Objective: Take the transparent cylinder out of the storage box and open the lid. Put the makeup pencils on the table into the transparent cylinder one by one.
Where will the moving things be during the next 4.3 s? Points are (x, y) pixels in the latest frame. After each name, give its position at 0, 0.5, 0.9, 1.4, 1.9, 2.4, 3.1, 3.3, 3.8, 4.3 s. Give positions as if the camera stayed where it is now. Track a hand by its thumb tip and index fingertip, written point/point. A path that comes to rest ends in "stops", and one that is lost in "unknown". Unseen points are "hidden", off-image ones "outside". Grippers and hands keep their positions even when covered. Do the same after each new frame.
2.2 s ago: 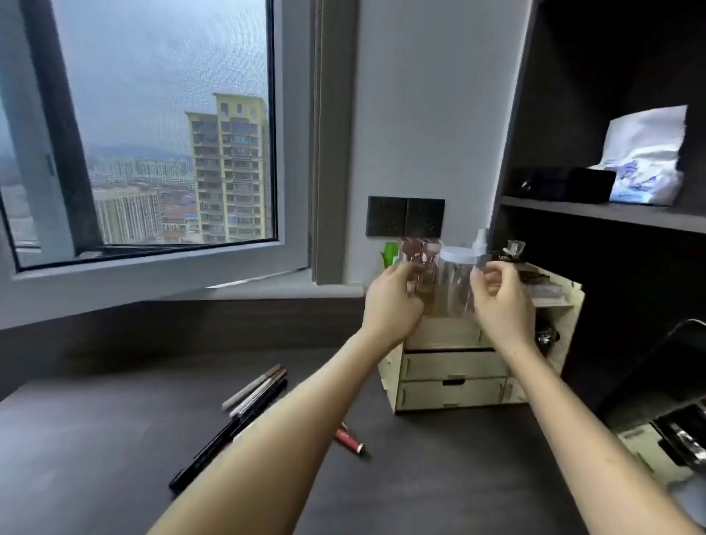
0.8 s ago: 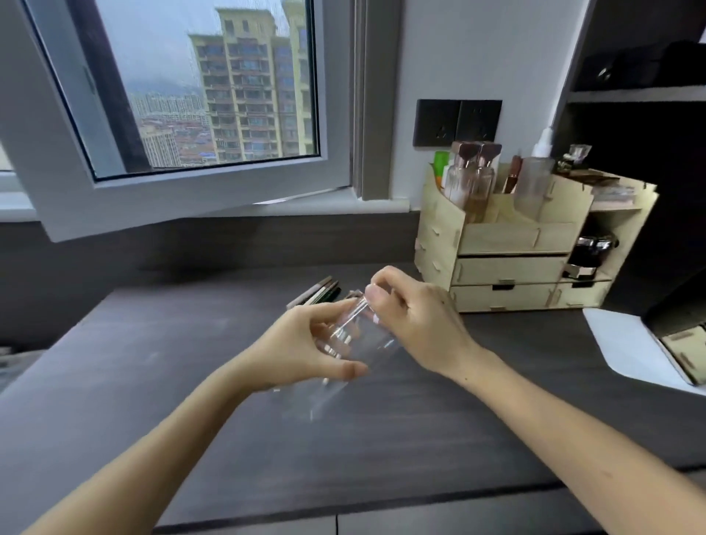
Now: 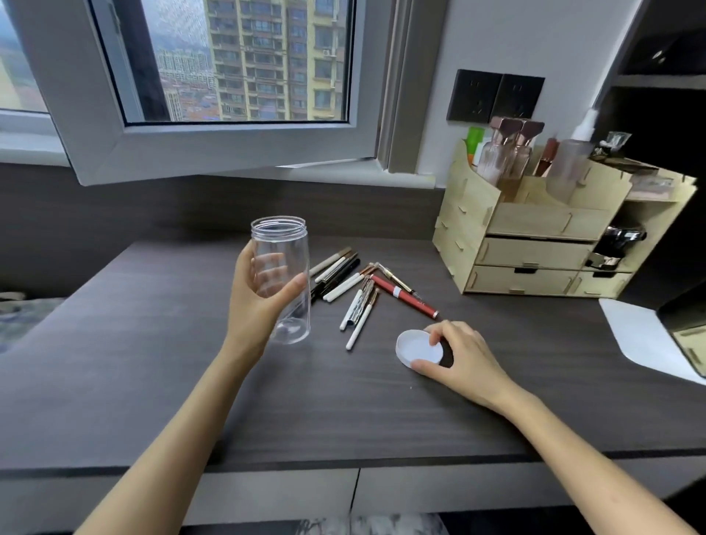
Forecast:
transparent cylinder jar: (282, 281) (311, 275) (298, 288) (307, 296) (306, 295) (306, 295) (309, 296) stops
red makeup pencil: (404, 297) (381, 284) (401, 265) (314, 237) (309, 304) stops
shiny silver makeup pencil: (362, 302) (362, 302) (362, 302) (362, 302) (362, 302) (362, 302) (319, 222) (321, 267) (281, 283) (281, 283)
gold makeup pencil with clear cap: (394, 278) (394, 278) (394, 278) (394, 278) (394, 278) hidden hidden hidden (401, 283) (390, 223)
left hand: (310, 280)/(274, 240) (328, 304)/(298, 246) (322, 295)/(287, 244) (323, 307)/(302, 253) (316, 310)/(299, 260) (317, 310)/(299, 258) (321, 309)/(304, 259) stops
right hand: (410, 361)/(431, 348) (385, 282)/(390, 272) (395, 248)/(397, 237) (316, 217)/(313, 181) (337, 222)/(328, 219) (359, 285)/(362, 281) (317, 211)/(319, 191) (316, 242)/(314, 236) (383, 263)/(388, 262) (388, 205)/(391, 207)

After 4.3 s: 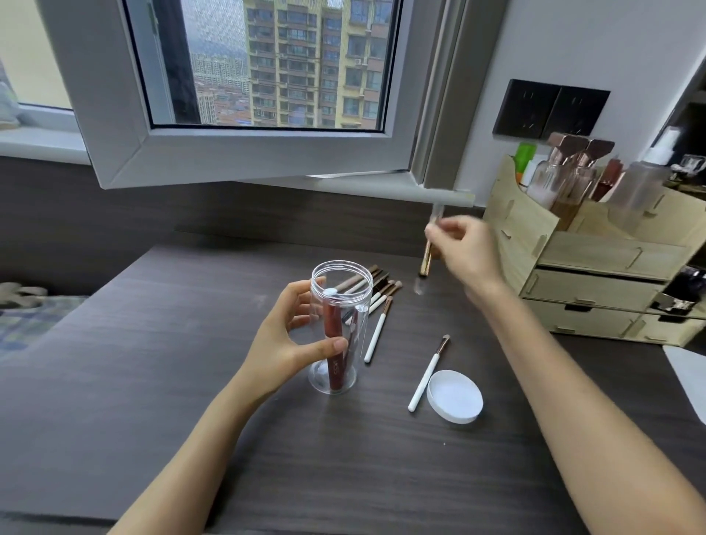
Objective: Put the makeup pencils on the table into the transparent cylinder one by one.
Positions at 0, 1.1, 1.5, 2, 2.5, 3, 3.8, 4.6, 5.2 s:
transparent cylinder jar: (338, 329) (303, 311) (292, 304) (295, 305) (302, 310) (291, 308) (307, 313) (310, 315) (313, 311)
gold makeup pencil with clear cap: (429, 248) (356, 285) (312, 307) stops
beige makeup pencil: (357, 278) (357, 278) (344, 282) (338, 207) (315, 253) (322, 293) stops
thick black makeup pencil: hidden (333, 301) (333, 301) (333, 301) (333, 301) (329, 309) (335, 246) (297, 329) (297, 329)
left hand: (349, 348)/(333, 284) (317, 334)/(299, 271) (305, 324)/(286, 272) (308, 322)/(288, 270) (314, 327)/(298, 273) (301, 325)/(286, 276) (318, 329)/(303, 277) (319, 333)/(307, 276) (322, 330)/(310, 274)
right hand: (427, 227)/(429, 228) (379, 232)/(375, 239) (358, 268)/(350, 275) (356, 216)/(353, 216) (312, 252)/(317, 238) (328, 287)/(327, 292) (352, 224)/(329, 231) (397, 270)/(383, 266) (398, 271)/(391, 272)

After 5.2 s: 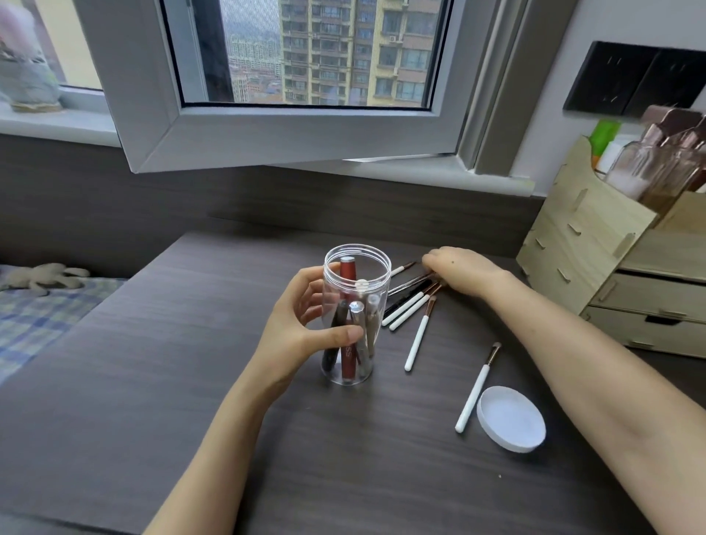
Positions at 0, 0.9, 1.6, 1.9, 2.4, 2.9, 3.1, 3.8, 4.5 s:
slim gray makeup pencil: (408, 285) (367, 304) hidden hidden hidden hidden hidden hidden hidden
slim black makeup pencil: (404, 302) (404, 302) (404, 302) (401, 294) (456, 206) (384, 307) hidden hidden hidden
white makeup brush: (396, 271) (396, 271) (396, 271) (396, 271) (396, 271) (396, 271) (396, 271) (415, 265) (359, 347)
left hand: (363, 338)/(349, 273) (363, 338)/(348, 275) (360, 338)/(348, 271) (360, 337)/(349, 271) (365, 336)/(350, 272) (371, 342)/(360, 279) (372, 343)/(361, 277) (373, 341)/(362, 275) (373, 342)/(361, 281)
right hand: (441, 267)/(432, 268) (343, 260)/(346, 251) (425, 282)/(415, 289) (417, 273)/(408, 274) (481, 180)/(467, 185) (380, 243)/(368, 263) (433, 244)/(418, 248) (428, 260)/(424, 257) (368, 258)/(349, 257)

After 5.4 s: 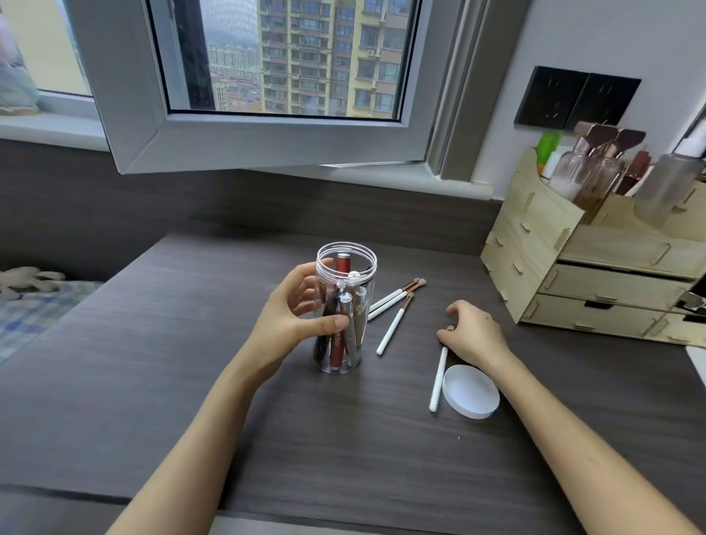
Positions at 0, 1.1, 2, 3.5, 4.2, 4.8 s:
white makeup brush: (394, 324) (394, 324) (459, 221) hidden hidden hidden
white makeup brush: (394, 301) (394, 301) (394, 301) (427, 322) (347, 232) hidden
right hand: (442, 329)/(449, 311) (395, 229)/(394, 247) (476, 196)/(501, 152) (424, 292)/(437, 289) (354, 208)/(356, 175) (408, 237)/(404, 246)

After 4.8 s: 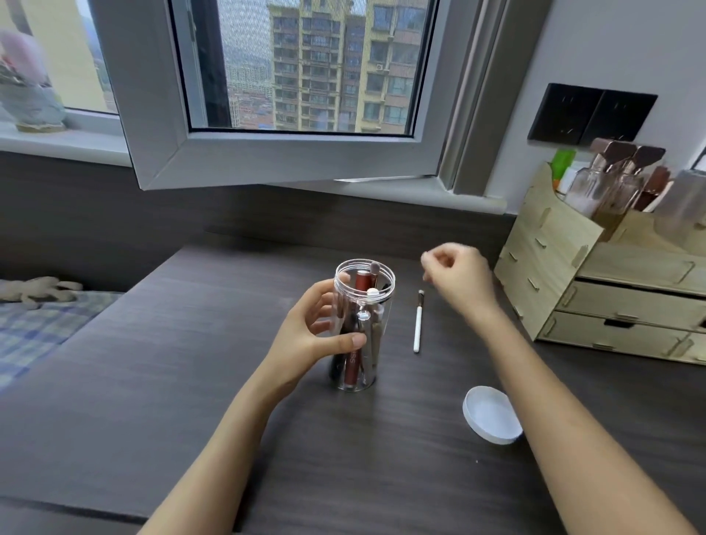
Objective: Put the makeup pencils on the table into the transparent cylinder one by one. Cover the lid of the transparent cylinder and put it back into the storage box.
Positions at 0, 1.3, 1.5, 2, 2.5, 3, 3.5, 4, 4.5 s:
transparent cylinder jar: (360, 325) (360, 327) (363, 328) (369, 336) (369, 336) (369, 336) (369, 337) (377, 342) (386, 344)
white round lid: (492, 415) (492, 415) (492, 415) (487, 407) (456, 263) (385, 264) (379, 287) (388, 293) (405, 296)
white makeup brush: (418, 321) (359, 284) hidden hidden hidden hidden hidden hidden hidden
left hand: (365, 342)/(352, 288) (368, 342)/(354, 288) (370, 344)/(356, 286) (376, 314)/(356, 235) (376, 251)/(390, 242) (348, 294)/(343, 247) (385, 338)/(362, 277) (393, 344)/(377, 287) (402, 345)/(384, 287)
right hand: (423, 253)/(418, 261) (356, 255)/(346, 252) (426, 311)/(424, 304) (453, 395)/(445, 363) (447, 250)/(459, 255) (378, 273)/(400, 264) (372, 295)/(365, 238) (356, 288)/(344, 236) (376, 300)/(380, 224)

